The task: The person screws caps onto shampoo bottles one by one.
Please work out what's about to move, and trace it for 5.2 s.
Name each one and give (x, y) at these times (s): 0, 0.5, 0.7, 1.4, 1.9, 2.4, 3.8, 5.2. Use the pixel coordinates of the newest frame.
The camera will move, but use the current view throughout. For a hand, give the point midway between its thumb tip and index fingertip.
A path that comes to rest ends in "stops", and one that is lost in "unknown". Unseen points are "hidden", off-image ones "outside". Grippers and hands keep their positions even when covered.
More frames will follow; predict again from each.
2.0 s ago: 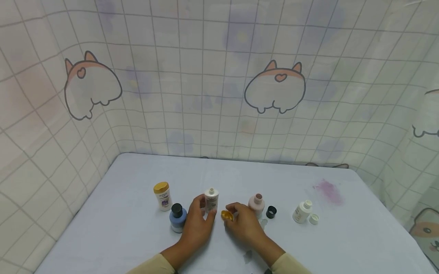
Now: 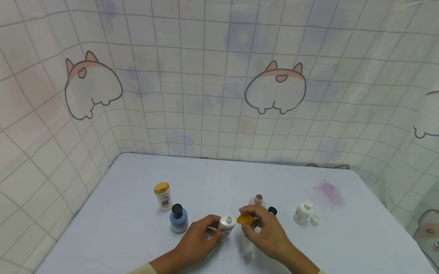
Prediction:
yellow oval cap: (244, 219) (243, 218) (243, 217) (238, 217) (236, 218) stops

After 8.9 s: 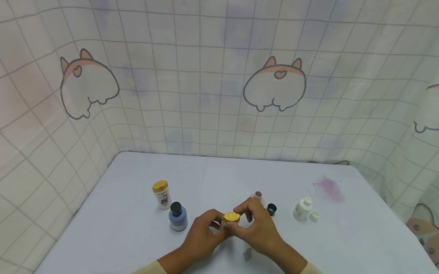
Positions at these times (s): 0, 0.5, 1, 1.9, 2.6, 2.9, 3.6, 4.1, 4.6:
small white labeled shampoo bottle: (228, 226) (228, 224) (223, 215) (216, 208) stops
yellow oval cap: (232, 217) (232, 214) (224, 205) (216, 197) stops
left hand: (229, 223) (229, 219) (225, 209) (217, 203) (213, 207) (212, 218) (238, 224) (245, 216) (248, 206)
right hand: (231, 215) (231, 212) (235, 208) (252, 208) (256, 207) (260, 206) (266, 206) stops

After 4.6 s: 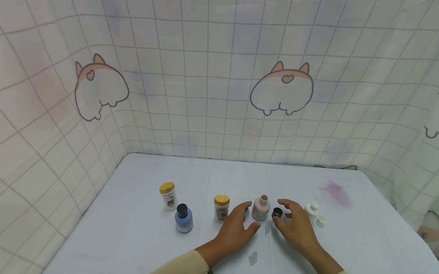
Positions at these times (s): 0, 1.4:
left hand: (254, 209) (260, 203)

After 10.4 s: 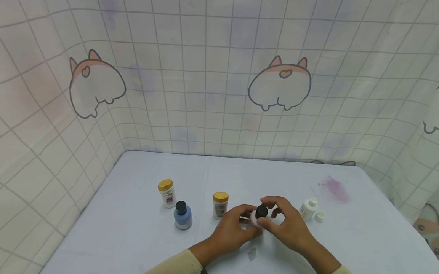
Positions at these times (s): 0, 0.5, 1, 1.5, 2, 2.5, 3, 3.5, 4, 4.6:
pale pink bottle: (257, 218) (256, 218) (257, 217) (256, 218) (256, 219) (255, 218) (256, 218) (256, 216) (255, 212) (254, 207)
black round cap: (261, 212) (260, 211) (261, 211) (261, 212) (261, 212) (261, 212) (261, 211) (261, 210) (259, 206) (257, 199)
left hand: (257, 216) (257, 215) (258, 215) (257, 215) (257, 215) (256, 215) (256, 215) (257, 214) (256, 209) (254, 202)
right hand: (258, 208) (258, 208) (257, 207) (257, 209) (257, 207) (257, 209) (256, 209) (256, 208) (260, 202) (265, 203)

